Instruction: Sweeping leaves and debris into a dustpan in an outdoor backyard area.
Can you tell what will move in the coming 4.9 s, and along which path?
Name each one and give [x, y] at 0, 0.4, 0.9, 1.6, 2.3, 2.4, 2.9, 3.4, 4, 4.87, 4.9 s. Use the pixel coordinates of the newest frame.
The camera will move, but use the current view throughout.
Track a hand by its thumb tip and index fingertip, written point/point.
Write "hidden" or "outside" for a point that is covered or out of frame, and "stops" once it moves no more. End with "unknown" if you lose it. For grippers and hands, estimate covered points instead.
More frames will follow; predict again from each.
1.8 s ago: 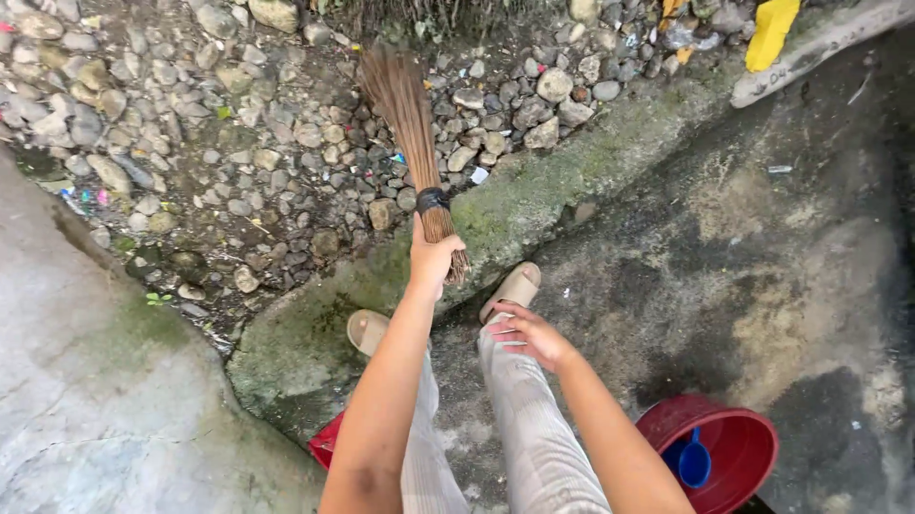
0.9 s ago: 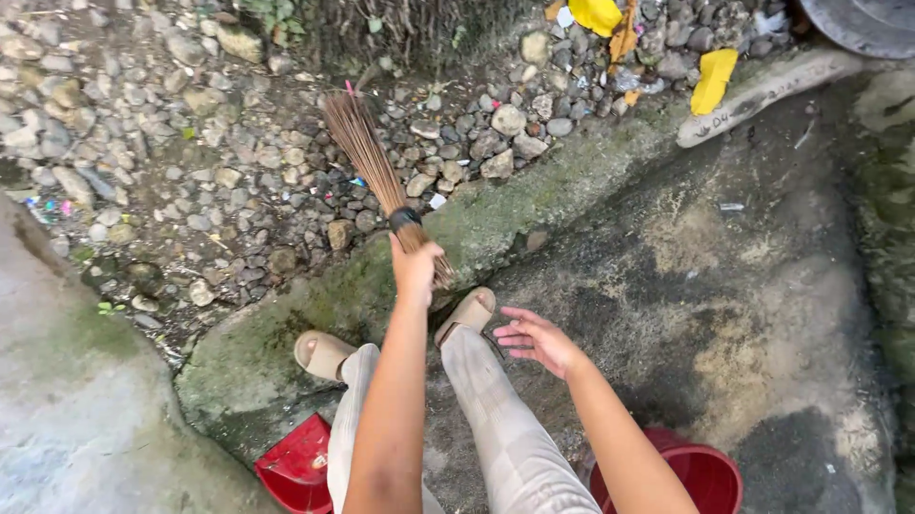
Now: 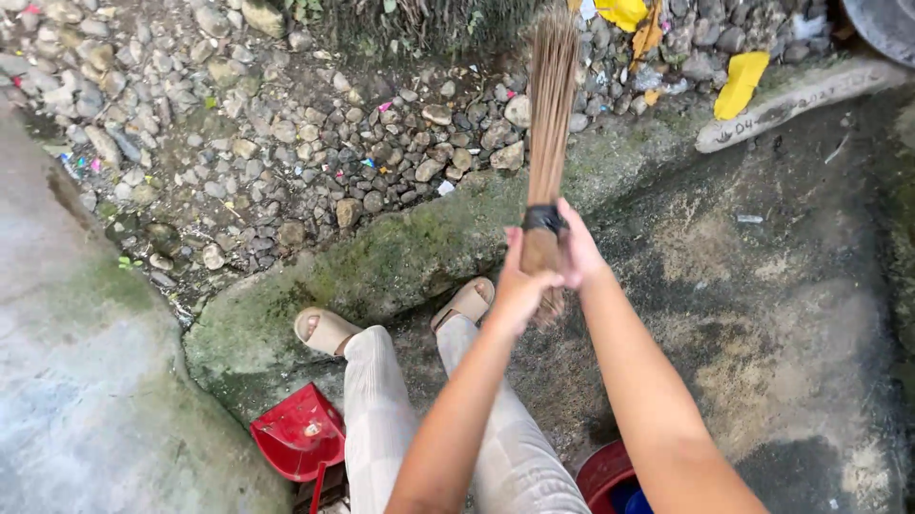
brown stick broom: [548, 168] [523, 164] [407, 252] [346, 261] [268, 364] [263, 371] [276, 379] [312, 328] [343, 230] [402, 240] [400, 233]
red long-handled dustpan: [300, 434] [300, 434] [300, 434] [300, 434] [300, 434] [300, 434] [306, 428] [261, 384] [238, 299] [251, 237] [254, 235]
left hand: [558, 280]/[522, 230] [457, 260]/[440, 243] [349, 317]/[337, 309] [269, 498]/[250, 498] [332, 513]/outside outside [365, 512]/outside outside [257, 489]/[273, 470] [233, 434]/[232, 431] [233, 429]/[231, 429]
right hand: [564, 200]/[523, 217] [529, 165]/[525, 175] [423, 284]/[424, 244] [348, 307]/[368, 270] [293, 409]/[296, 355] [289, 415]/[290, 363] [290, 415]/[295, 363] [321, 369]/[339, 315] [350, 258]/[358, 243] [408, 273]/[427, 242] [405, 266]/[424, 237]

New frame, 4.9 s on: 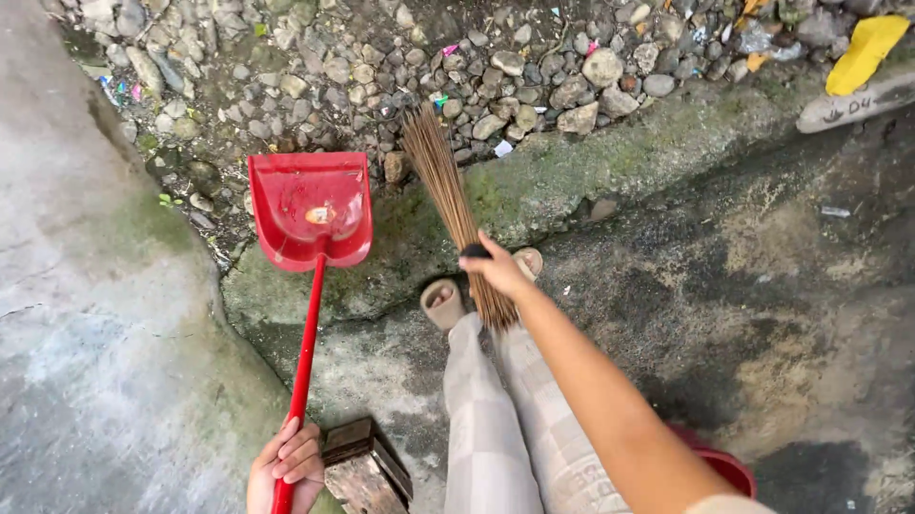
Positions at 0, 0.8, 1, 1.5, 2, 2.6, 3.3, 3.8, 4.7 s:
brown stick broom: [459, 221] [495, 200] [461, 165] [488, 126] [500, 149] [558, 213] [822, 158] [895, 124] [913, 89]
red long-handled dustpan: [312, 214] [318, 182] [303, 170] [335, 149] [340, 142] [364, 141] [528, 91] [653, 41] outside
left hand: [289, 420]/[287, 421] [256, 386]/[258, 384] [252, 372]/[259, 367] [251, 359]/[253, 355] [251, 354]/[260, 338] [280, 340]/[284, 338] [493, 304]/[500, 305] [621, 247]/[630, 235] [773, 152]/[784, 152]
right hand: [464, 259]/[483, 226] [478, 263]/[512, 229] [465, 213]/[488, 183] [475, 155]/[480, 155] [470, 186]/[501, 176] [551, 256]/[576, 234] [847, 194]/[837, 169] [908, 161]/[898, 140] [908, 152]/[894, 137]

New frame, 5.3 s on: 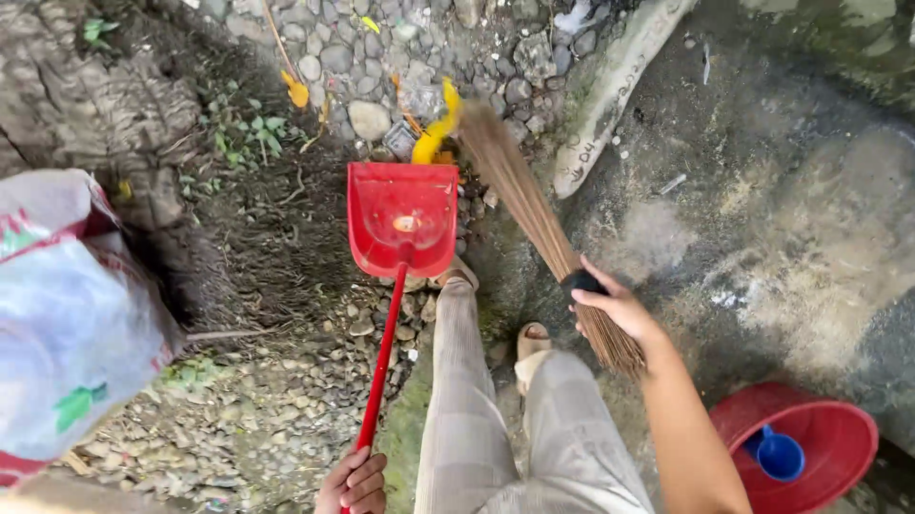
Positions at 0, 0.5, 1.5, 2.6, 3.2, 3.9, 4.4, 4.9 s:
brown stick broom: [549, 240] [624, 157] [584, 112] [522, 158] [492, 161] [554, 217] [728, 267] [809, 174]
red long-handled dustpan: [403, 220] [408, 162] [387, 188] [353, 181] [356, 206] [401, 163] [599, 178] [598, 197]
long yellow leaf: [437, 128] [450, 114] [450, 114] [450, 114] [397, 109] [351, 53] stops
left hand: [358, 450]/[358, 434] [353, 407]/[357, 383] [369, 421]/[373, 392] [361, 426]/[365, 395] [347, 433]/[353, 400] [327, 394]/[335, 373] [468, 370]/[484, 344] [522, 401]/[528, 375]
right hand: [573, 291]/[580, 254] [633, 206]/[640, 181] [609, 150]/[603, 128] [529, 207]/[540, 182] [491, 203]/[518, 180] [545, 290]/[572, 247] [700, 295]/[719, 287] [784, 230]/[802, 193]

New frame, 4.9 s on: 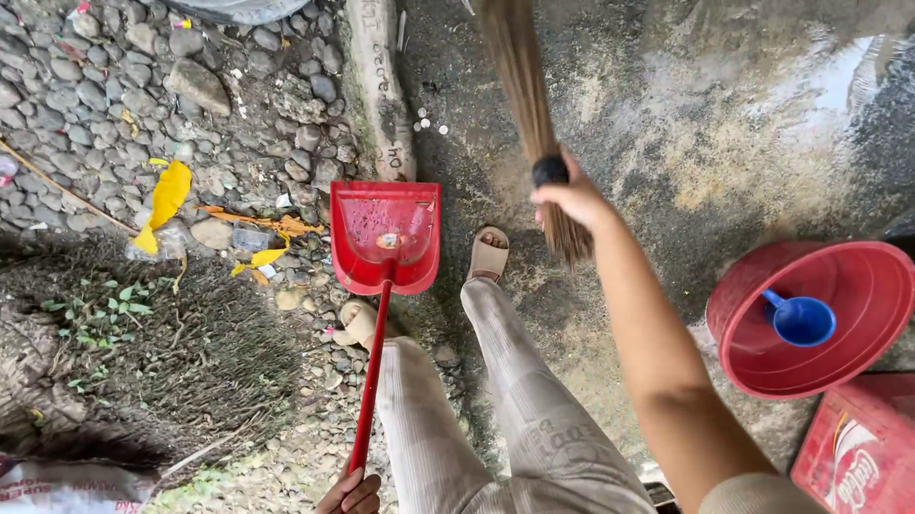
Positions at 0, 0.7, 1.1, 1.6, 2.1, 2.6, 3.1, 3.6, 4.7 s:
brown stick broom: [536, 128] [512, 130] [468, 218] [420, 189] [362, 258] [342, 193] [366, 241] [345, 154] [321, 294]
red long-handled dustpan: [385, 238] [348, 256] [309, 275] [242, 323] [210, 344] [199, 319] [199, 317] [195, 304] [197, 304]
left hand: [357, 473]/[362, 444] [369, 486]/[370, 462] [353, 492]/[353, 480] outside/[323, 510] outside/[276, 508] outside/[251, 489] [261, 512]/[256, 487] [260, 510]/[261, 477] [247, 511]/[244, 489]
right hand: [532, 204]/[552, 142] [543, 199]/[541, 144] [538, 297]/[520, 224] [480, 265]/[464, 186] [419, 316]/[408, 245] [394, 259]/[392, 192] [402, 287]/[401, 224] [377, 202]/[375, 135] [353, 344]/[362, 288]

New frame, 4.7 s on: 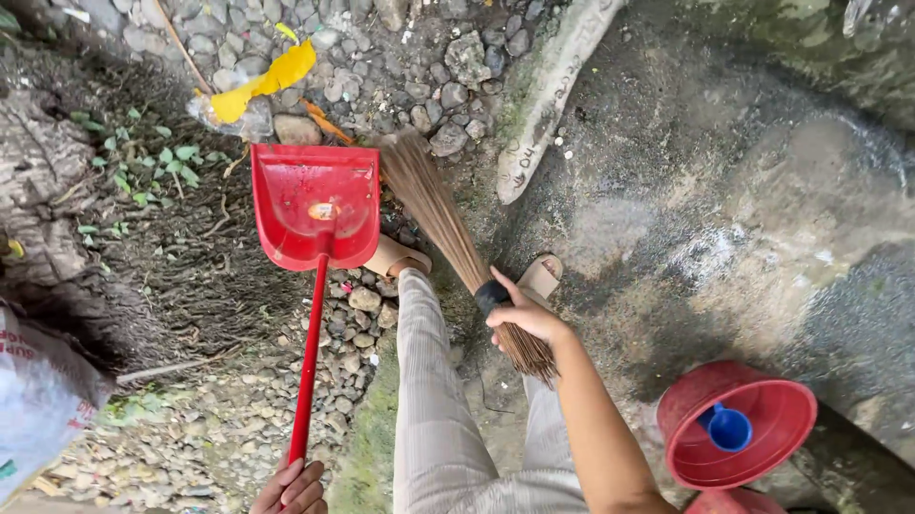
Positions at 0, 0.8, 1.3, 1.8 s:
brown stick broom: [463, 257] [497, 245] [479, 254] [485, 242]

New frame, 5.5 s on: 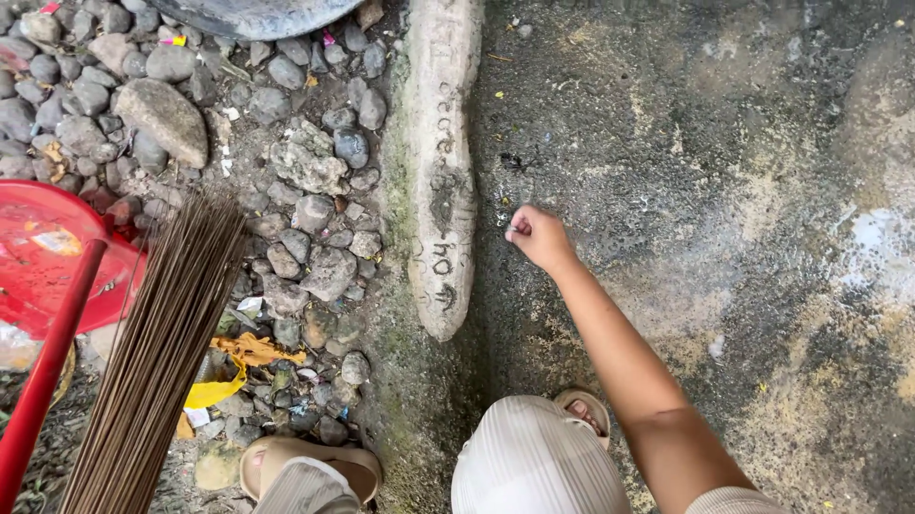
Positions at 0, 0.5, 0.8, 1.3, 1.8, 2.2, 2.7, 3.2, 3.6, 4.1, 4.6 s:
brown stick broom: hidden hidden hidden [169, 435] [260, 377] [150, 377] [23, 456] outside outside outside outside
small white round discs: [512, 231] [442, 185] stops
right hand: [504, 233]/[513, 226] [439, 191]/[439, 173] [450, 175]/[449, 159] outside outside/[362, 421] outside/[229, 354] outside/[139, 426] outside outside outside outside/[308, 501]

